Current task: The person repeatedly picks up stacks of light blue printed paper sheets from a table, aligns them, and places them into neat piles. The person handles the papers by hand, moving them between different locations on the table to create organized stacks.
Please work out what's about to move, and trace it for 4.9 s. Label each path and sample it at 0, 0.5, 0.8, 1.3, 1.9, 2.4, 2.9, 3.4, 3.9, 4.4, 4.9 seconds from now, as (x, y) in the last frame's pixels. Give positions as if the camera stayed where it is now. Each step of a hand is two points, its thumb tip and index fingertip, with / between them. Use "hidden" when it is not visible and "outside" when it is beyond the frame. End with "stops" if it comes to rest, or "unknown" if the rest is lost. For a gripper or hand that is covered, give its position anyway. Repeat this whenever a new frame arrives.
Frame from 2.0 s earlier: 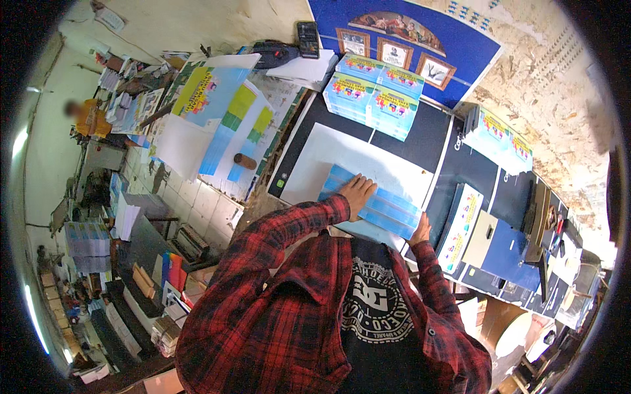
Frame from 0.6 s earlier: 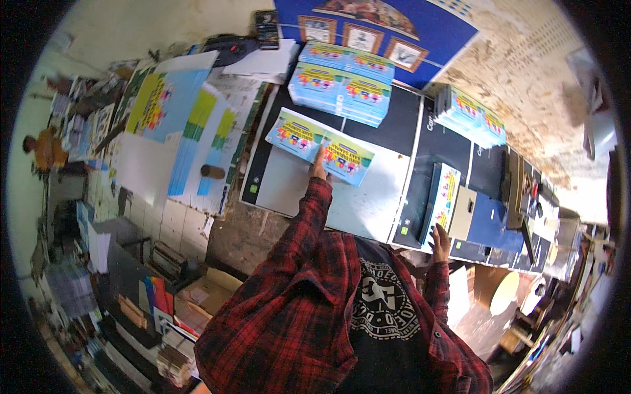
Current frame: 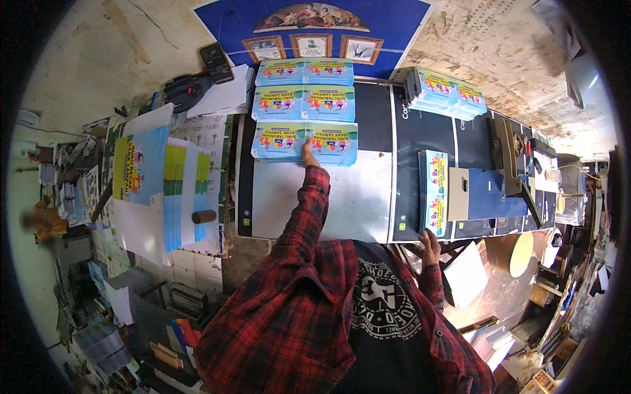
left hand: (306, 141)/(308, 137) (260, 170)/(288, 168) (263, 165)/(287, 158) (261, 156)/(282, 141) (244, 129)/(270, 130) (241, 160)/(262, 161) (242, 153)/(267, 157) (227, 141)/(243, 146) (243, 130)/(265, 136) (238, 152)/(261, 160) (260, 152)/(246, 143)
right hand: (425, 234)/(425, 227) (375, 174)/(344, 170) (377, 171)/(347, 165) (382, 162)/(355, 155) (369, 127)/(350, 130) (379, 165)/(351, 169) (381, 161)/(347, 163) (380, 138)/(371, 143) (378, 138)/(363, 151) (383, 160)/(354, 167) (357, 166)/(381, 148)

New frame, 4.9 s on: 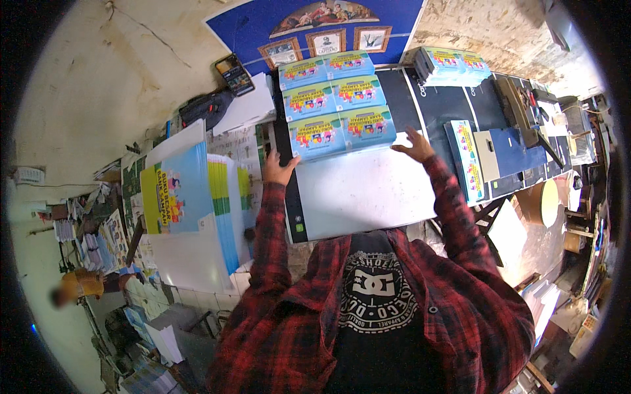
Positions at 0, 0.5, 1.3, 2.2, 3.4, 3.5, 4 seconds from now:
stack of light blue printed sheets: (453, 66) (453, 66) (443, 66) (447, 68) (384, 181) (385, 186) (384, 181)
left hand: (298, 156)/(279, 151) (296, 156)/(284, 150) (334, 236)/(322, 235) (372, 231)/(352, 231) (404, 219)/(389, 195) (408, 203)/(384, 176) (377, 203)/(365, 170)
right hand: (393, 148)/(408, 127) (389, 140)/(397, 129) (449, 63)/(439, 78) (452, 67)/(443, 67) (392, 191)/(378, 165) (392, 192)/(377, 164) (411, 188)/(396, 157)

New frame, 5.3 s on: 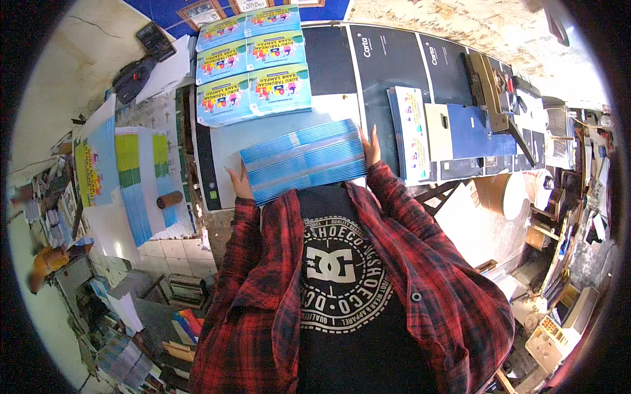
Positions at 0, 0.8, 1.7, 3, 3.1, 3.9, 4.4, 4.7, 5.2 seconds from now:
left hand: (234, 167)/(228, 162) (253, 192)/(249, 156) (270, 184)/(253, 152) (274, 182)/(258, 151) (274, 184)/(260, 153) (271, 180)/(250, 151) stops
right hand: (375, 123)/(351, 124) (374, 165)/(360, 129) (354, 177)/(360, 135) (356, 170)/(362, 135) (358, 170)/(363, 136) (352, 168)/(359, 135) (353, 156)/(356, 130) stops

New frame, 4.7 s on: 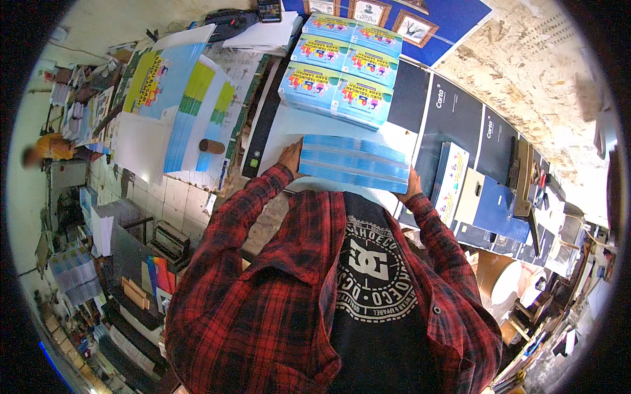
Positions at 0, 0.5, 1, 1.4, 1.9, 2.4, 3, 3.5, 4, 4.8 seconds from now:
left hand: (310, 175)/(302, 136) (310, 177)/(302, 140) (301, 180)/(304, 133) (303, 179)/(308, 135) (328, 185)/(339, 137) (338, 182)/(349, 141) (333, 183)/(347, 145) stops

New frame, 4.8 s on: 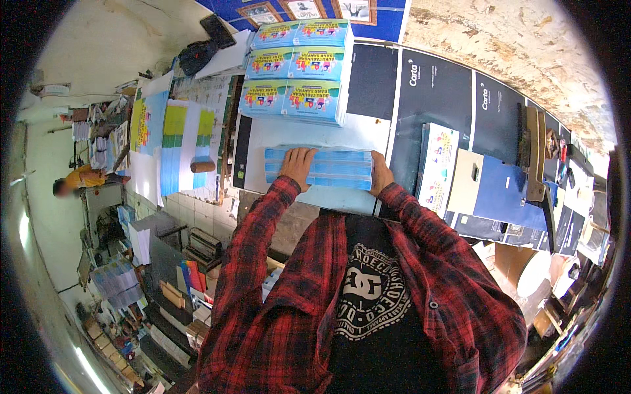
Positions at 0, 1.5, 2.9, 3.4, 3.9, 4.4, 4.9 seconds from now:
stack of light blue printed sheets: (319, 167) (321, 170) (404, 98) (405, 100) (405, 98) stops
left hand: (307, 181)/(314, 149) (310, 185)/(312, 155) (419, 105)/(413, 105) (421, 108)/(413, 109) (422, 105)/(415, 108) (421, 103)/(416, 105) (416, 99)/(414, 101)
right hand: (358, 180)/(369, 151) (370, 180)/(373, 151) (401, 63)/(405, 57) (401, 55)/(401, 54) (407, 63)/(402, 58) (406, 62)/(399, 54) (443, 130)/(437, 133)

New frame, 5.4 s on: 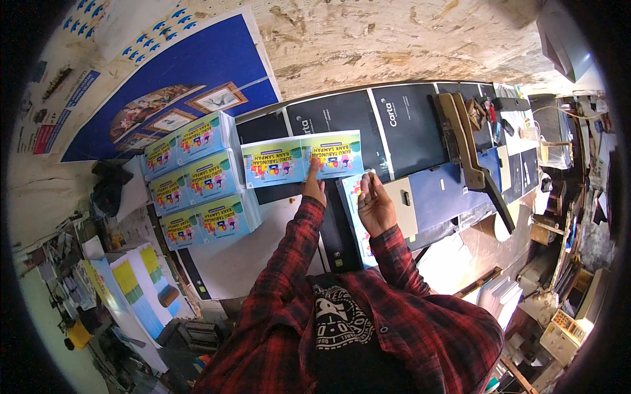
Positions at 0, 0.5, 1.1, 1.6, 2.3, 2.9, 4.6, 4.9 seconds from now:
stack of light blue printed sheets: (303, 160) (303, 157) (304, 157) (307, 145) (305, 155) (306, 156) (307, 159) (302, 154)
thin bundle of light blue printed sheets: hidden hidden hidden (301, 101) (298, 112) (299, 117) (265, 129) (259, 122)
left hand: (314, 162)/(314, 162) (314, 159)/(316, 158) (289, 168)/(293, 166) (282, 166)/(278, 167) (276, 162)/(278, 165) (276, 155)/(280, 161) (295, 154)/(294, 156) (296, 155)/(294, 154)
right hand: (380, 181)/(372, 175) (340, 175)/(323, 173) (330, 162)/(322, 161) (322, 187)/(328, 175) (334, 86)/(336, 88) (337, 105)/(339, 98) (310, 145)/(302, 118) (313, 146)/(300, 124)

